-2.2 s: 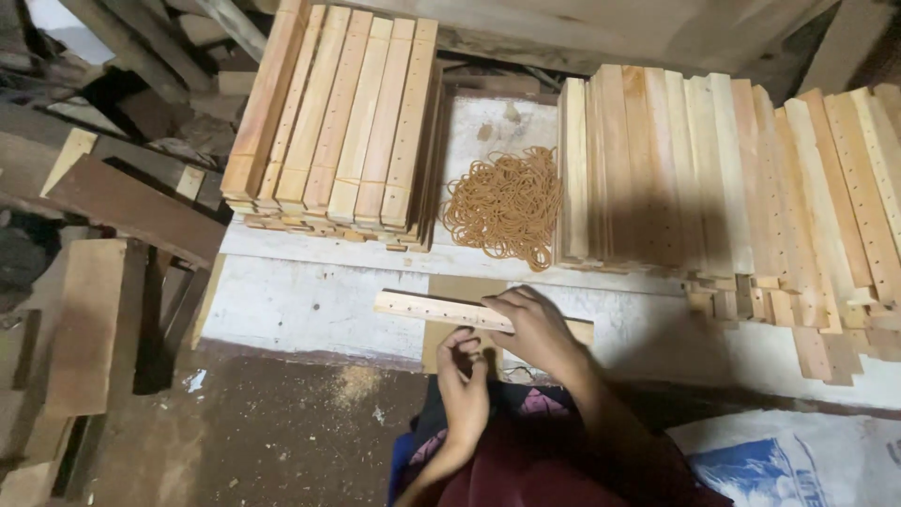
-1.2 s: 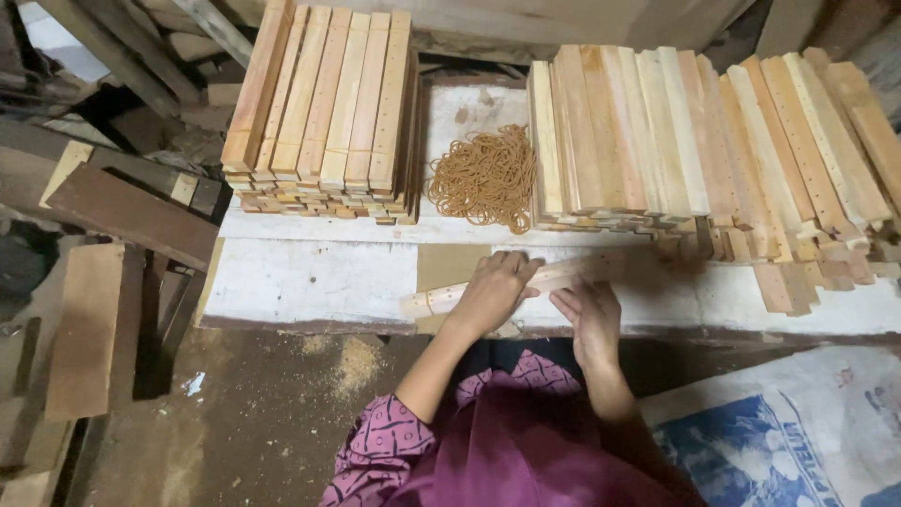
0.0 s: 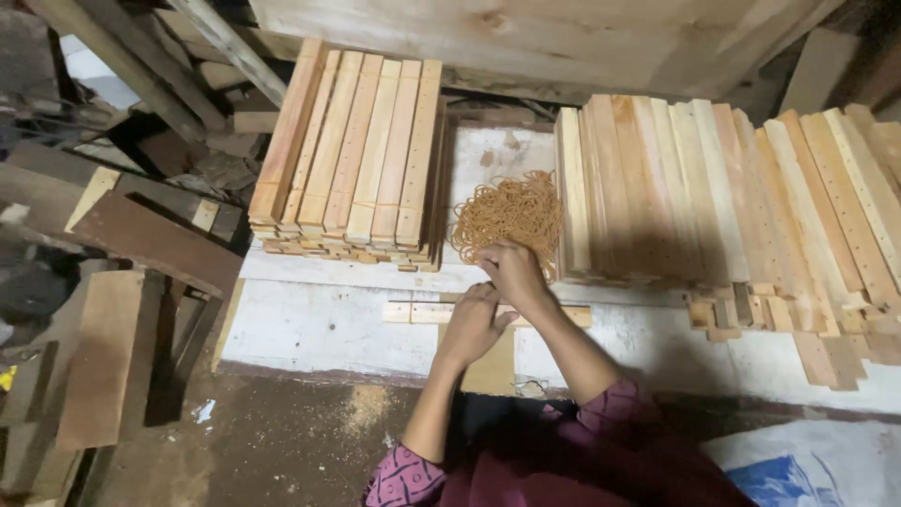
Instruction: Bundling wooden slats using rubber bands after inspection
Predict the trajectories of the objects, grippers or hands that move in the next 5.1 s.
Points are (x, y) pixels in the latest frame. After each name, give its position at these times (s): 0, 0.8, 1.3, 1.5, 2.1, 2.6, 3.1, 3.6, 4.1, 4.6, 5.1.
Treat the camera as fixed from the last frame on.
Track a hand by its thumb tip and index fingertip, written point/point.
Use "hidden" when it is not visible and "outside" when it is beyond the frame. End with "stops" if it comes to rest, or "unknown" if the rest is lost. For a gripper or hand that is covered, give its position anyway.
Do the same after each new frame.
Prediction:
pair of tan drilled wooden slats: (487, 314) (482, 312) (482, 316) (487, 320) (485, 293) (490, 325) (487, 329) (489, 353) (525, 248) (327, 113) (321, 107)
tan rubber band: hidden (523, 290) (599, 329) (581, 324) (558, 316) (565, 335) (561, 342) (558, 389) hidden hidden hidden
left hand: (513, 317)/(507, 301) (520, 299)/(519, 290) (553, 333)/(551, 302) (559, 336)/(553, 307) (560, 296)/(549, 272) (564, 353)/(559, 320) (552, 352)/(545, 323) (536, 397)/(548, 374) (517, 318)/(536, 299) (310, 149)/(319, 136) (295, 149)/(305, 135)
right hand: (487, 264)/(479, 261) (538, 285)/(532, 283) (586, 339)/(599, 301) (571, 344)/(578, 296) (624, 362)/(617, 345) (572, 326)/(570, 317) (559, 355)/(551, 329) (565, 383)/(554, 388) (564, 308)/(556, 272) (320, 159)/(348, 126) (313, 159)/(339, 125)

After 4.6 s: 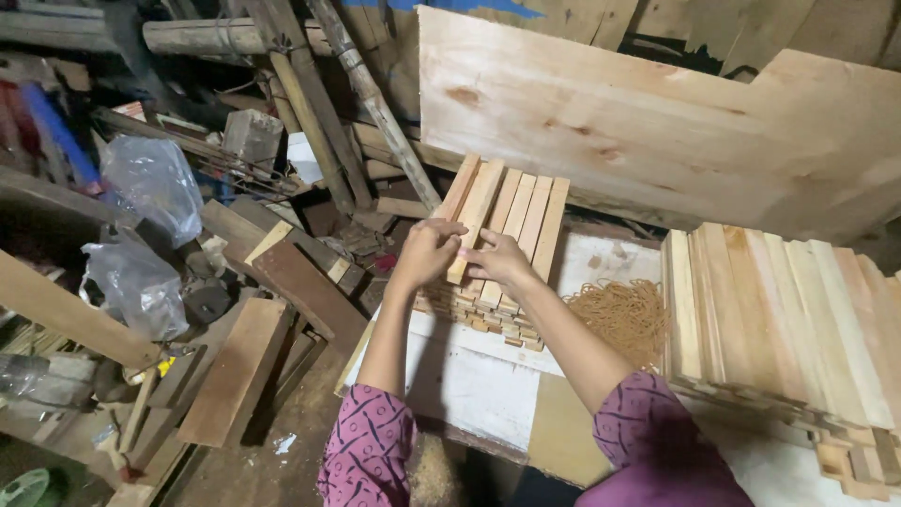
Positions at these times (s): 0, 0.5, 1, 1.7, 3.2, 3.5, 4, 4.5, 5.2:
pair of tan drilled wooden slats: (474, 218) (469, 214) (482, 205) hidden (468, 240) stops
pair of pale drilled wooden slats: hidden hidden hidden hidden outside (772, 474) (616, 443) (613, 441) (609, 439)
left hand: (458, 242)/(465, 233) (447, 240)/(455, 231) (458, 246)/(461, 227) outside outside (657, 479)/(677, 461) (540, 422)/(511, 405) (534, 421)/(509, 404) (528, 427)/(506, 407)
right hand: (462, 251)/(484, 230) (454, 250)/(476, 228) (457, 262)/(473, 233) outside outside outside (712, 477)/(741, 485) (723, 491)/(746, 485) (731, 492)/(739, 481)

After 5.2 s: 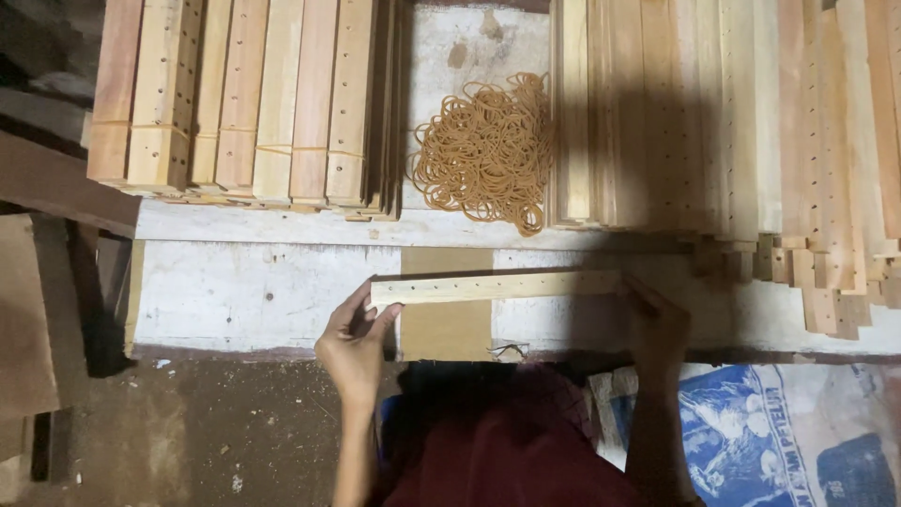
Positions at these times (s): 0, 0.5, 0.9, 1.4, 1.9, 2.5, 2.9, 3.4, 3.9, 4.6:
pair of pale drilled wooden slats: (496, 287) (471, 288) (467, 290) (471, 290) (471, 290) (469, 289) (472, 284) (483, 287) (478, 297) (473, 296)
tan rubber band: hidden hidden hidden (472, 226) (475, 237) (579, 271) (593, 282) (556, 288) (566, 282) (570, 295)
left hand: (400, 304)/(368, 287) (366, 312)/(339, 295) (366, 307)/(336, 289) (458, 246)/(463, 236) (474, 240)/(473, 214) (546, 304)/(544, 258) (558, 295)/(548, 261) (573, 295)/(576, 256) (569, 302)/(566, 265) (555, 311)/(552, 279)
right hand: (617, 293)/(625, 278) (598, 293)/(601, 282) (593, 278)/(595, 267) (479, 221)/(476, 215) (478, 228)/(477, 217) (570, 282)/(586, 279) (572, 314)/(599, 266) (527, 324)/(543, 313) (576, 305)/(590, 281) (573, 310)/(571, 279)

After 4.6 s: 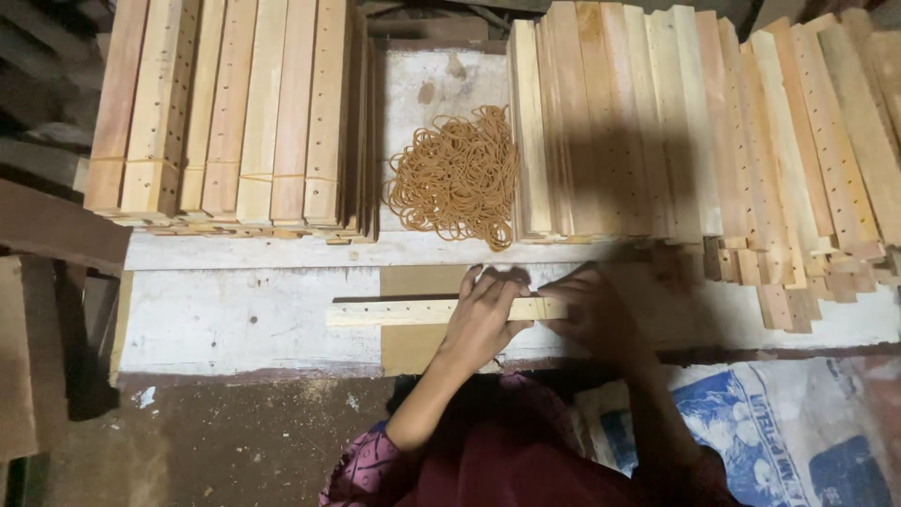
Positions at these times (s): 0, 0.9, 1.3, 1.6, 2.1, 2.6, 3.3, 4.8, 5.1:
pair of pale drilled wooden slats: (450, 311) (441, 319) (445, 323) (450, 334) (456, 312) (441, 298) (422, 306) (450, 303) (444, 294)
tan rubber band: (543, 308) (534, 314) (534, 318) (470, 320) (370, 323) (356, 306) (344, 310) (351, 309) (342, 312)
tan rubber band: hidden hidden hidden hidden hidden hidden (454, 221) (535, 289) (532, 302)
left hand: (529, 324)/(522, 292) (523, 342)/(506, 307) (454, 354)/(417, 325) (497, 356)/(429, 308) (480, 313)/(484, 280) (462, 305)/(464, 278) (470, 306)/(451, 267) (525, 308)/(524, 270) (525, 292)/(516, 256)
right hand: (547, 322)/(543, 294) (515, 336)/(508, 289) (459, 332)/(443, 300) (461, 343)/(468, 299) (560, 309)/(568, 283) (548, 282)/(560, 265) (454, 234)/(457, 231) (521, 317)/(523, 285) (549, 347)/(542, 343)

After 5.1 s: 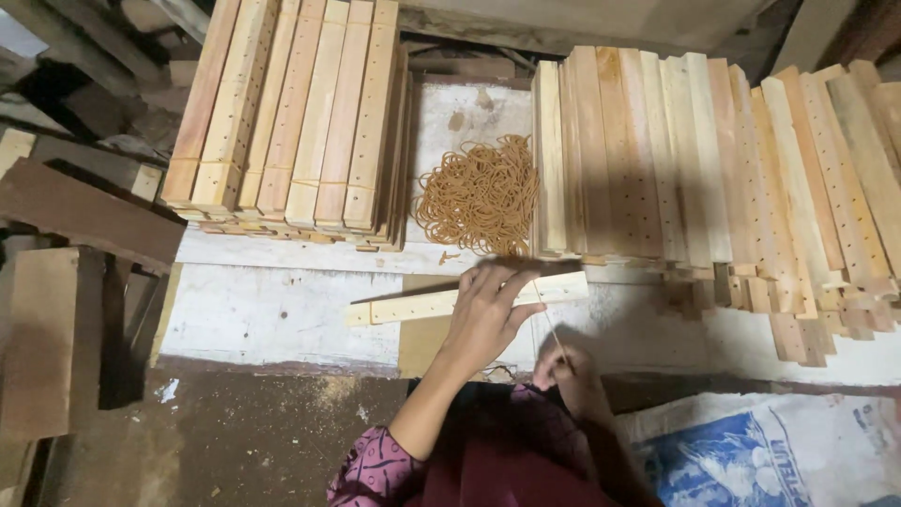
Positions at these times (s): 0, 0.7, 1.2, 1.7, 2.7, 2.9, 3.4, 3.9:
pair of pale drilled wooden slats: (467, 300) (461, 320) (461, 325) (460, 339) (325, 97) (275, 66) (274, 62) (275, 87)
tan rubber band: (548, 321) (550, 325) (543, 334) (537, 363) hidden hidden hidden hidden
left hand: (542, 307)/(536, 273) (539, 343)/(535, 311) (534, 355)/(532, 321) (525, 385)/(528, 353) (307, 157)/(324, 126) (252, 112)/(270, 95) (243, 117)/(255, 98) (385, 242)/(392, 221)
right hand: (562, 366)/(555, 361) (554, 312)/(551, 300) (545, 351)/(538, 316) (543, 351)/(542, 352) (322, 168)/(349, 114) (261, 127)/(295, 79) (263, 124)/(291, 84) (393, 274)/(380, 260)

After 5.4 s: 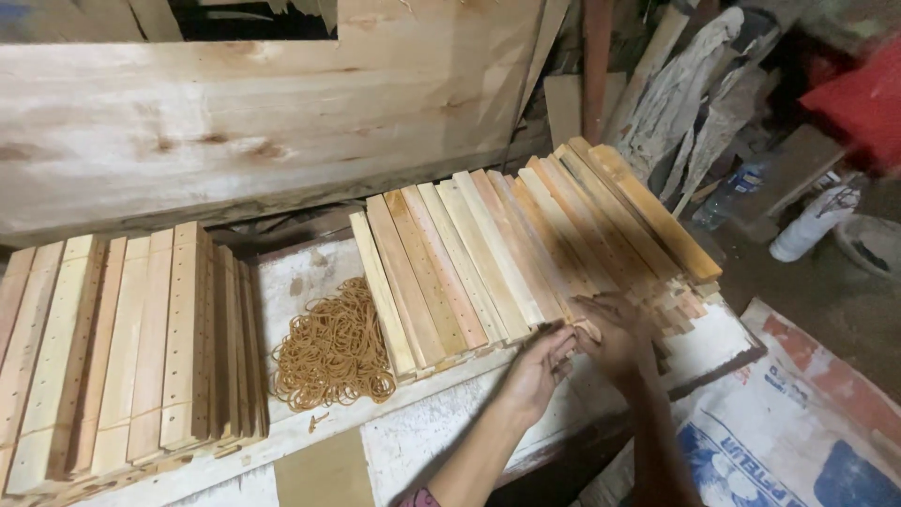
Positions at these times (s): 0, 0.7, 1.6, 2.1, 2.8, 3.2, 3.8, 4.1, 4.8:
pair of pinkish drilled wooden slats: (542, 253) (564, 258) (578, 267) (589, 323) (392, 446) (368, 459) (369, 459) (359, 463) (350, 466)
left hand: (561, 332)/(574, 324) (601, 335)/(612, 329) (601, 351)/(595, 333) (594, 413)/(595, 393) outside/(281, 501) outside outside outside outside
right hand: (576, 333)/(575, 300) (619, 350)/(626, 332) (608, 336)/(616, 324) (615, 368)/(595, 368) (480, 422)/(493, 388) (474, 430)/(473, 416) (490, 435)/(486, 405) (475, 434)/(475, 410) (377, 433)/(373, 417)

